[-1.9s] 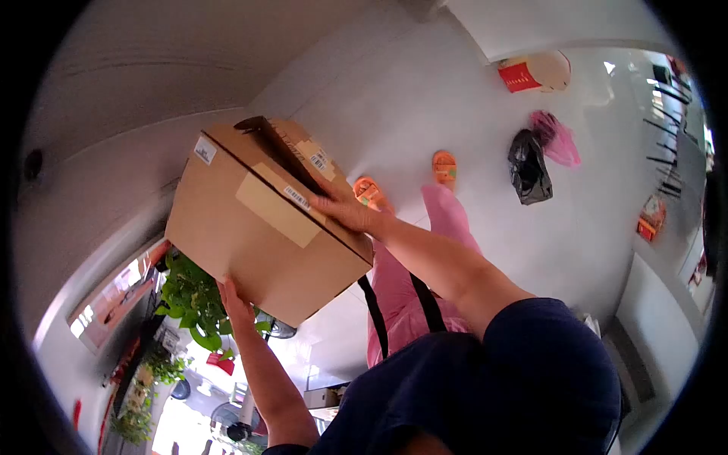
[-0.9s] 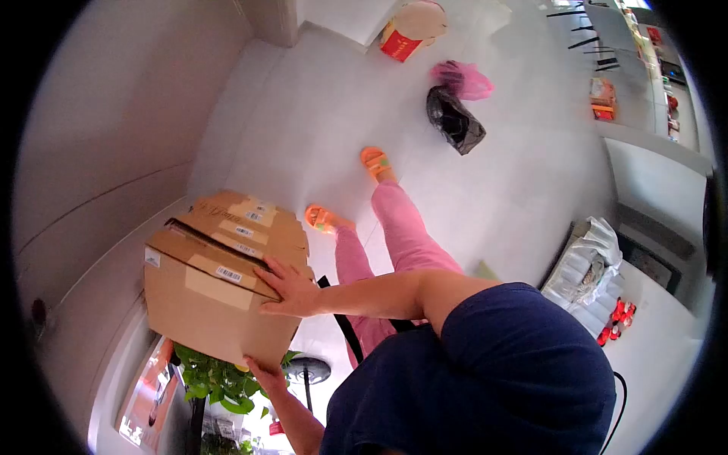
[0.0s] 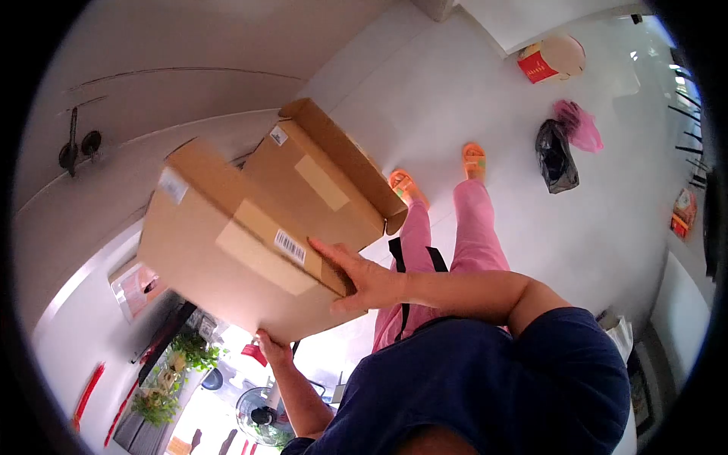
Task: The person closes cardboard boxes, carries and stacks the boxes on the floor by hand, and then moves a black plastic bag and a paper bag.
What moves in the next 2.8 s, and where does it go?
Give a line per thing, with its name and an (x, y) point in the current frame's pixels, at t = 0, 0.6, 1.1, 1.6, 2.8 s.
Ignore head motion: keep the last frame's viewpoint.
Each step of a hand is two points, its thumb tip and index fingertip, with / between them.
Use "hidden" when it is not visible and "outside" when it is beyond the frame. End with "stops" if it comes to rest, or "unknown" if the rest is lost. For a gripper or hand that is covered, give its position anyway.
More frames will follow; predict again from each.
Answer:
brown cardboard box: (245, 248) (236, 299) (285, 307) (289, 246) (224, 305)
left hand: (256, 335)/(262, 314) (261, 296)/(282, 262) (313, 372)/(302, 340) (343, 296)/(340, 276) (238, 406)/(243, 395)
right hand: (335, 306)/(316, 240) (369, 328)/(284, 317) (318, 287)/(315, 336) (285, 163)/(259, 203) (195, 275)/(188, 284)

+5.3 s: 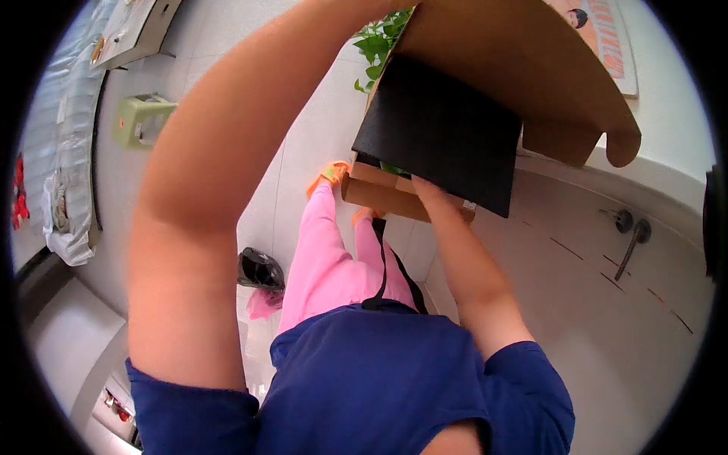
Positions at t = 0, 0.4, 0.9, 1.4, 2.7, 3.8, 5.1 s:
brown cardboard box: (478, 91) (483, 134) (476, 133) (461, 139) (442, 149) (445, 152) (452, 151)
black foam sheet: (441, 134) (448, 138) (466, 175) (466, 175) hidden hidden hidden
left hand: outside (424, 51)/(432, 47) (396, 103)/(397, 84) (365, 95)/(363, 83) (367, 181)/(368, 173) (369, 194)/(370, 177) (362, 156)/(356, 159)
right hand: (425, 137)/(420, 132) (395, 151)/(406, 139) (525, 187)/(535, 183) (532, 155)/(545, 148) (462, 206)/(474, 189) (458, 207)/(450, 202) (501, 204)/(496, 202)

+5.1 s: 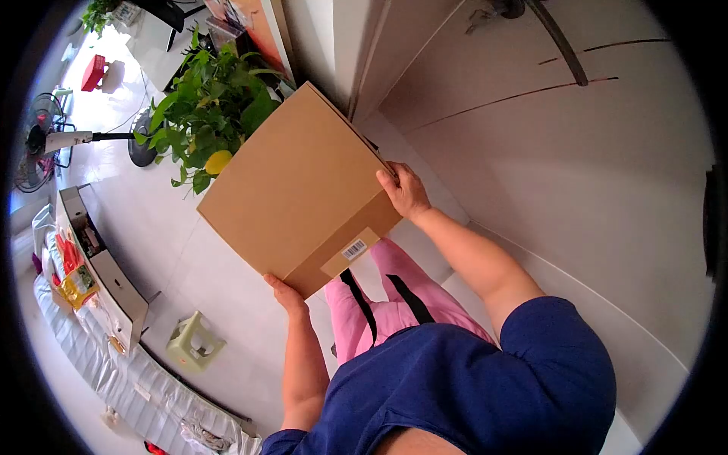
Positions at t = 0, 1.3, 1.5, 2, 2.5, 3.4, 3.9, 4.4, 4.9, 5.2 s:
brown cardboard box: (301, 190) (297, 179) (298, 187) (307, 247) (238, 349) (249, 368) (253, 343) (257, 317) (240, 349) (233, 356)
brown cardboard box: (356, 235) (356, 235) (356, 235) (356, 235) (315, 193) (318, 195) (342, 210) (333, 198) (381, 219) (318, 240)
left hand: (265, 276)/(277, 266) (252, 267)/(258, 255) (250, 270)/(255, 258) (285, 344)/(288, 321) (254, 411)/(263, 395) (263, 419)/(271, 405) (255, 405)/(265, 387) (251, 392)/(263, 374) (248, 408)/(260, 393) (248, 410)/(256, 396)
right hand: (379, 173)/(386, 164) (402, 138)/(372, 151) (402, 131)/(371, 141) (414, 152)/(384, 168) (323, 225)/(322, 226) (352, 239)/(351, 235) (387, 246)/(380, 239) (361, 231)/(363, 223) (421, 274)/(425, 241) (343, 272)/(325, 261)

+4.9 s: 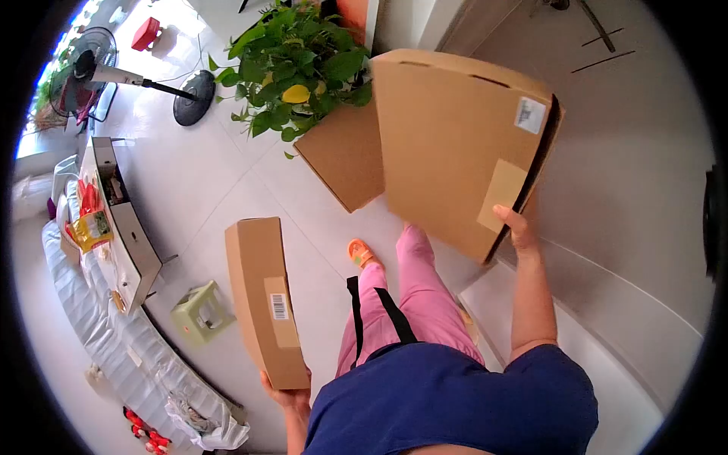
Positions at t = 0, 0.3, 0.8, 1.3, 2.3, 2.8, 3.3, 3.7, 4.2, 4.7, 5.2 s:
brown cardboard box: (266, 301) (256, 307) (266, 307) (294, 261) (383, 144) (364, 139) (358, 143) (340, 159) (332, 168) stops
brown cardboard box: (464, 150) (399, 166) (376, 155) (388, 150) (334, 181) stops
left hand: (260, 371)/(279, 355) (259, 374)/(272, 358) (267, 373)/(282, 357) (272, 350)/(292, 330) (339, 207)/(329, 194) (332, 202)/(322, 200) (348, 204)/(328, 213) (339, 209)/(337, 218) (348, 361)/(355, 361) (398, 361)/(398, 360) (371, 342)/(368, 343)
right hand: (499, 206)/(500, 180) (421, 199)/(414, 171) (403, 189)/(392, 178) (427, 201)/(449, 176) (493, 139)/(472, 143) (464, 109)/(449, 120) (466, 107)/(460, 118) (451, 110)/(462, 114) (399, 242)/(413, 242) (390, 296)/(389, 290) (398, 304)/(392, 302)

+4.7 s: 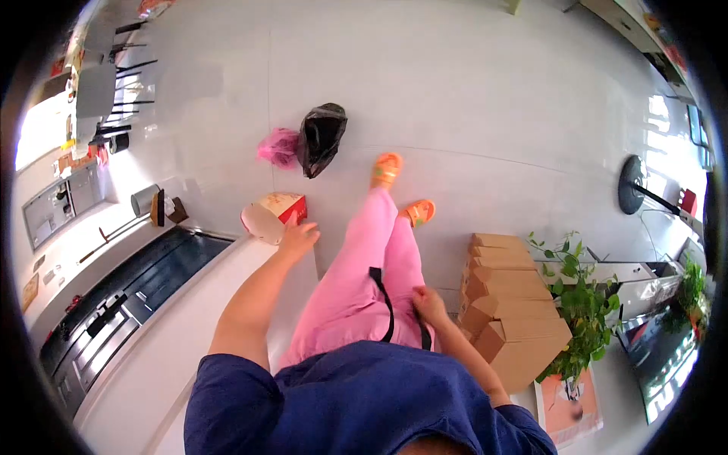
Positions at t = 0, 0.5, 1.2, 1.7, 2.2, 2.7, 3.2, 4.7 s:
black plastic bag: (321, 139) (321, 139) (347, 149) (334, 156) (319, 163) (355, 189) (512, 351) (531, 400)
left hand: (317, 235)/(313, 224) (332, 157)/(330, 148) (298, 159)/(301, 161) (305, 192)/(306, 194) (283, 216)/(282, 215) (317, 290)/(320, 282) outside (270, 302)/(270, 299)
right hand: (411, 296)/(414, 289) (389, 276)/(392, 265) (363, 177)/(371, 185) (363, 148)/(368, 153) (332, 197)/(344, 185) (330, 261)/(335, 274) outside (546, 434)/(541, 438)

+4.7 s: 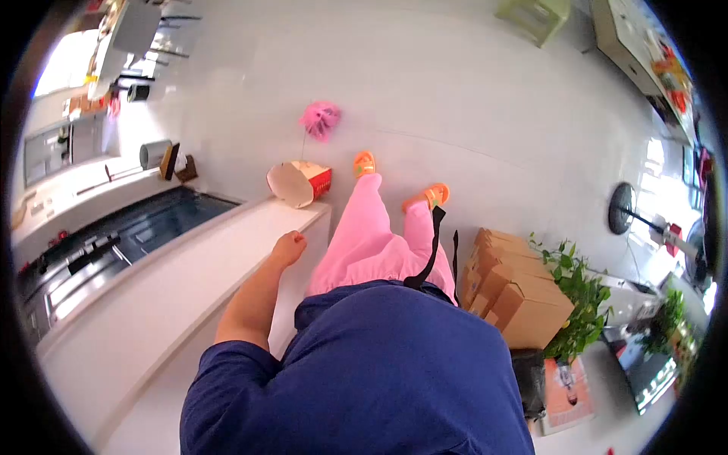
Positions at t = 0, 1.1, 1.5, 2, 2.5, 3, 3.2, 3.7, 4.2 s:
black plastic bag: (528, 382) (500, 416) stops
red and cream paper bag: (299, 183) (295, 179) (325, 162) (524, 190) (571, 407) (552, 378) (547, 371) (561, 365) (610, 334)
left hand: (304, 241)/(302, 241) (320, 189)/(322, 189) (324, 199)/(326, 194) (427, 275)/(449, 276) (487, 227)/(525, 226) (476, 217)/(512, 207) (478, 151)/(517, 143) (433, 17)/outside (600, 46)/(608, 39)
right hand: (546, 413)/(541, 417) (404, 226)/(405, 224) (362, 201)/(361, 185) (460, 267)/(483, 254) (505, 426)/(503, 435) (505, 397)/(505, 402) (501, 393)/(499, 399) (515, 375)/(522, 394) (654, 332)/(651, 341)

